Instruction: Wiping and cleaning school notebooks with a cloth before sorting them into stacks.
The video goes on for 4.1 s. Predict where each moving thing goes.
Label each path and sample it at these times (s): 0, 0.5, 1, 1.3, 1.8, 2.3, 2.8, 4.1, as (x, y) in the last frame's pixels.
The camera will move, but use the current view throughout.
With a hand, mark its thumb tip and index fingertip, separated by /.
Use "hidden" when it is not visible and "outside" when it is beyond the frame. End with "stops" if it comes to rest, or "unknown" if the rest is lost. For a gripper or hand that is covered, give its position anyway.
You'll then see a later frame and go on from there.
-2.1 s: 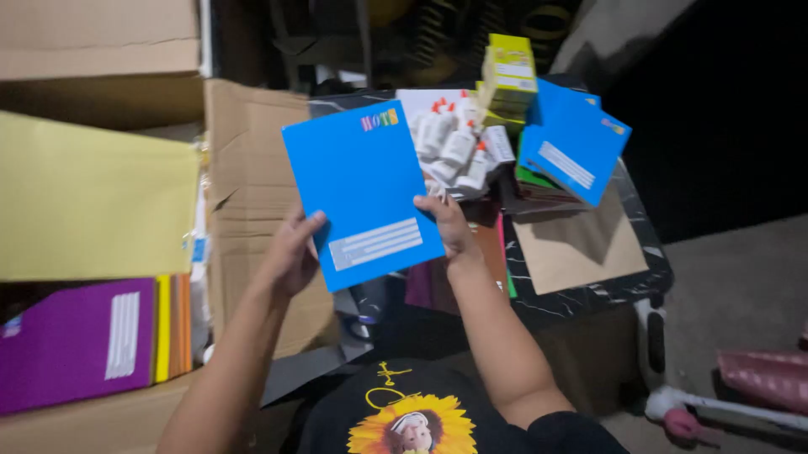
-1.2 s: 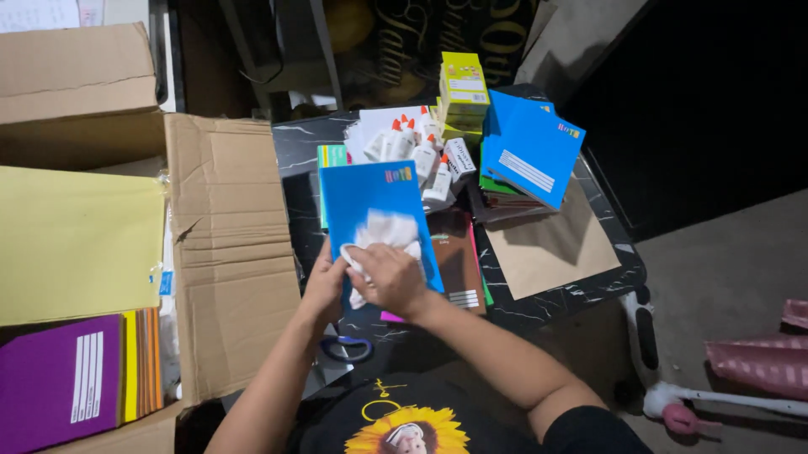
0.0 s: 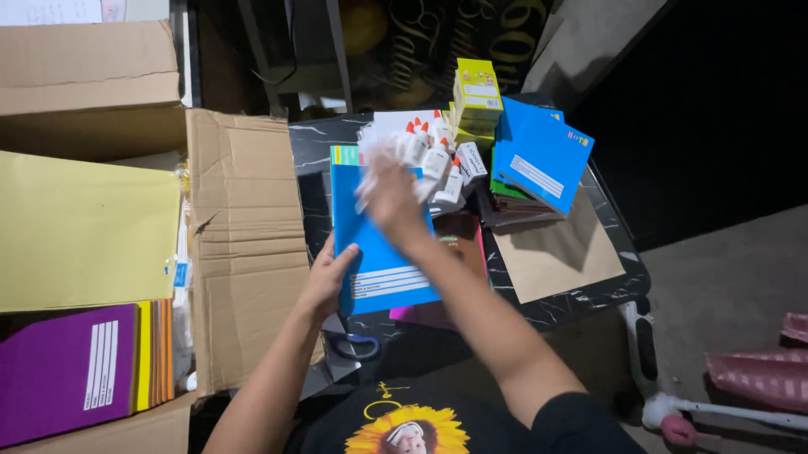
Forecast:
white cloth: (381, 170) (326, 201) (356, 193) (330, 229) (378, 207) (320, 274) (378, 180) (451, 215)
blue notebook: (384, 240) (376, 220) (340, 200) (321, 168) (323, 187) (395, 208) (354, 209) (378, 183)
left hand: (355, 247)/(353, 222) (338, 234)/(341, 216) (306, 212)/(327, 198) (292, 202)/(320, 195) (302, 212)/(320, 202) (316, 198)/(346, 183) (325, 212)/(353, 208) (342, 181)/(364, 171)
right hand: (366, 194)/(369, 161) (321, 218)/(317, 179) (340, 233)/(337, 203) (328, 254)/(319, 223) (379, 192)/(370, 190) (323, 275)/(310, 253) (367, 202)/(367, 172) (444, 223)/(436, 209)

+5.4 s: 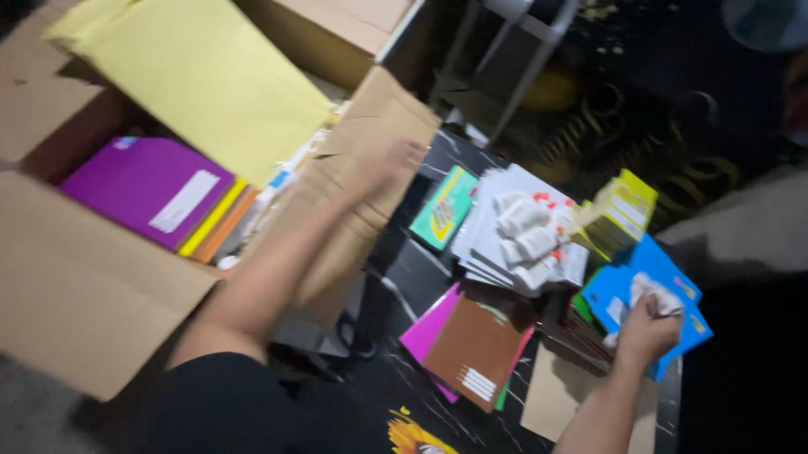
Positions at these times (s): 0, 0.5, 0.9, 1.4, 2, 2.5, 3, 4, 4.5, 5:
white cloth: (648, 300) (240, 158) (202, 170) (194, 171) (338, 157) (482, 249) (415, 225) (410, 240) (471, 189) (408, 211)
purple notebook: (149, 189) (149, 189) (133, 183) (140, 182) (275, 105) (439, 220) (434, 252) (421, 243) (416, 257) (417, 236)
left hand: (407, 157)/(421, 149) (186, 180)/(179, 166) (185, 193)/(179, 164) (185, 190)/(181, 165) (225, 119)/(244, 107) (411, 233)/(424, 208) (406, 248)/(421, 222) (389, 239)/(402, 229) (390, 254)/(408, 225) (389, 212)/(402, 230)
right hand: (648, 292)/(654, 297) (237, 173)/(224, 160) (206, 179)/(215, 167) (202, 182)/(210, 168) (326, 158)/(338, 140) (464, 249)/(500, 237) (368, 234)/(383, 202) (375, 268)/(395, 234) (450, 200)/(474, 177) (389, 225)/(403, 209)

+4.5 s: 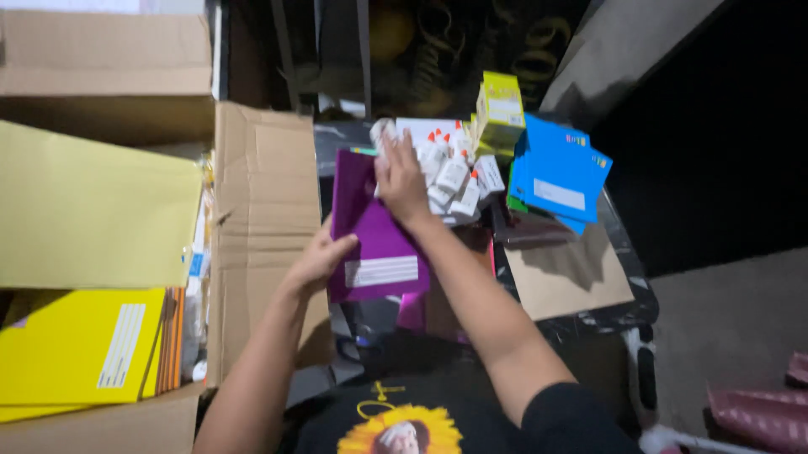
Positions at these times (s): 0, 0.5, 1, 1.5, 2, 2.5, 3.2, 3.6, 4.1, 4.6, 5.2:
white cloth: (384, 139) (347, 191) (376, 194) (349, 204) (407, 188) (382, 155) (352, 169) (380, 220) (384, 204) (440, 209) (500, 214)
purple notebook: (379, 227) (367, 210) (339, 177) (330, 157) (346, 181) (350, 206) (353, 213) (330, 212) (356, 231) (374, 221) (460, 182)
left hand: (356, 239)/(354, 205) (330, 205)/(352, 212) (315, 197)/(333, 186) (314, 194)/(347, 193) (312, 187)/(300, 177) (322, 207)/(343, 192) (325, 224)/(338, 202) (334, 215)/(348, 196) (363, 220)/(393, 206) (353, 198)/(373, 205) (403, 205)/(392, 183)
right hand: (374, 160)/(380, 127) (339, 213)/(342, 192) (357, 218)/(360, 184) (361, 224)/(365, 201) (388, 188)/(392, 178) (370, 168)/(381, 143) (340, 200)/(349, 167) (367, 231)/(380, 210) (376, 223)/(391, 196) (383, 225)/(378, 214) (471, 211)/(485, 194)

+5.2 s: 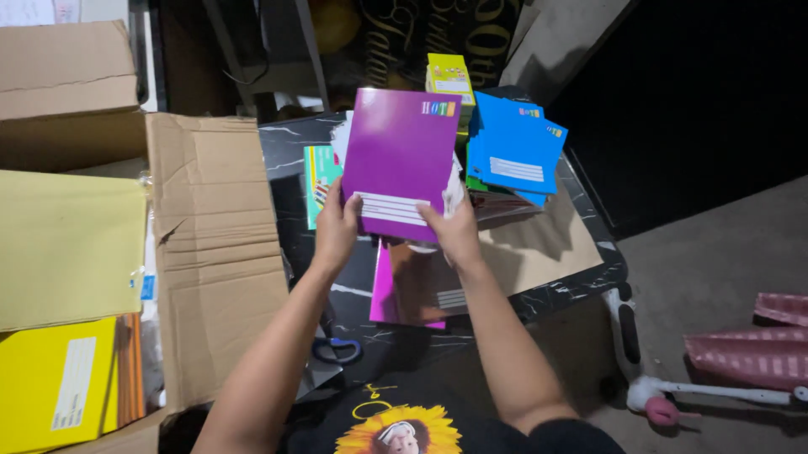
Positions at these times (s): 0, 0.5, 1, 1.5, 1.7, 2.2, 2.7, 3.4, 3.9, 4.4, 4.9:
white cloth: (453, 192) (567, 170) (522, 137) (71, 301) (34, 336) (66, 334) (97, 315) (137, 318) (132, 313) (310, 259) (358, 307)
purple notebook: (399, 164) (515, 151) (508, 143) (499, 147) stops
yellow notebook: (53, 385) (53, 385) (53, 385) (53, 385) (53, 385) (77, 381) (90, 359) (95, 361) (0, 353) (247, 223) (311, 277)
stack of orange notebooks: (130, 368) (130, 368) (130, 368) (138, 381) (140, 385) (146, 395) (142, 400) (80, 425) outside (230, 325) (248, 261)
left hand: (355, 195)/(341, 174) (487, 183)/(481, 159) (430, 189)/(420, 170) (62, 351)/(14, 367) (34, 395)/outside (21, 428)/(4, 450) (57, 396)/(66, 392) (44, 406)/(47, 402) outside (190, 259)/(163, 230) (282, 284)/(258, 275)
right hand: (424, 193)/(436, 174) (546, 172)/(563, 168) (508, 133)/(521, 128) (74, 319)/(63, 295) (35, 351)/(46, 331) (72, 355)/(80, 327) (100, 339)/(106, 320) (91, 347)/(111, 334) (70, 329)/(82, 327) (271, 257)/(268, 230) (329, 295)/(331, 286)

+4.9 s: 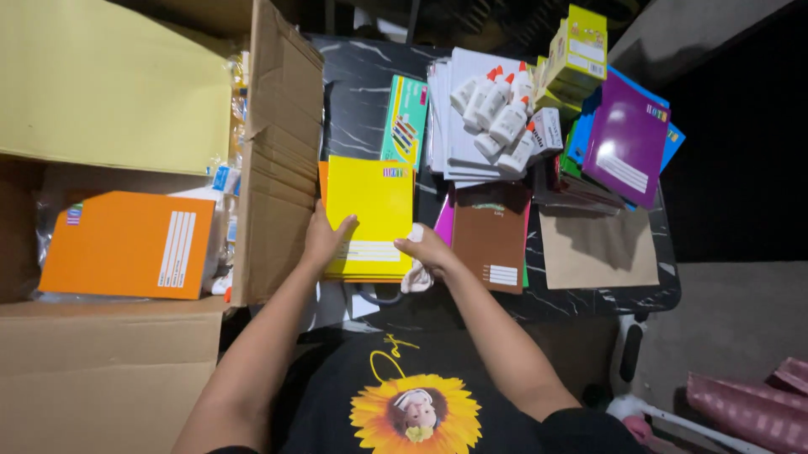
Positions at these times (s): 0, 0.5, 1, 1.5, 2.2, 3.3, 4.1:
white cloth: (418, 262) (416, 268) (437, 181) (363, 184) (371, 139) (376, 140) (391, 106)
yellow notebook: (369, 217) (367, 221) (381, 198) (388, 193) (395, 167) (398, 156) (391, 140)
left hand: (351, 217)/(327, 200) (352, 234)/(320, 208) (355, 203)/(350, 178) (352, 191)/(356, 172) (347, 160)/(368, 147) (351, 149)/(365, 132) (356, 134)/(376, 126)
right hand: (395, 242)/(396, 234) (394, 247)/(406, 242) (428, 184)/(435, 171) (359, 208)/(352, 174) (363, 169)/(352, 133) (364, 153)/(359, 111) (395, 139)/(382, 108)

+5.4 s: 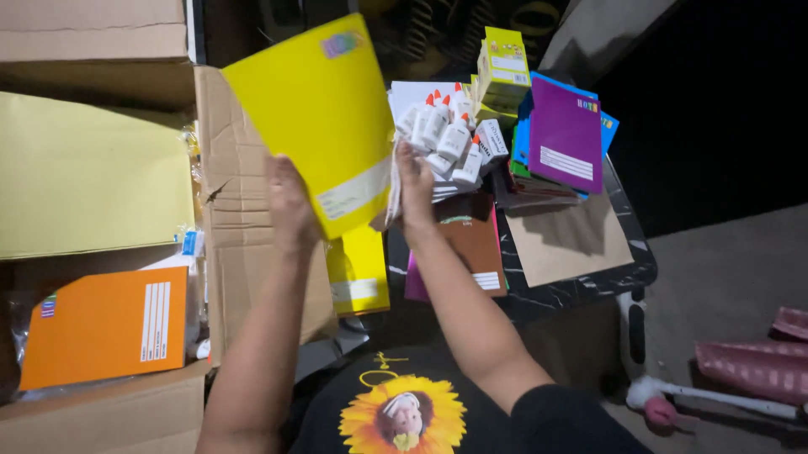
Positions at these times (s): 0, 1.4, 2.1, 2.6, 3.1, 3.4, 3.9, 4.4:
white cloth: (394, 187) (372, 155) (466, 255) (638, 177) (627, 135) (395, 226) (364, 261) (364, 248)
yellow notebook: (318, 124) (356, 204) (478, 182) (590, 147) (560, 140) stops
yellow notebook: (357, 269) (357, 269) (357, 269) (357, 269) (357, 269) (357, 269) (328, 272) (328, 272)
left hand: (294, 164)/(290, 146) (332, 195)/(354, 166) (499, 164)/(487, 132) (561, 195)/(562, 169) (522, 198)/(521, 167) (327, 250)/(319, 226) (315, 265)/(293, 241) (336, 268)/(332, 241)
right hand: (407, 148)/(397, 149) (366, 159)/(367, 129) (479, 244)/(460, 229) (627, 164)/(629, 156) (624, 129)/(631, 131) (405, 217)/(406, 212) (362, 262)/(367, 245) (361, 253)/(363, 235)

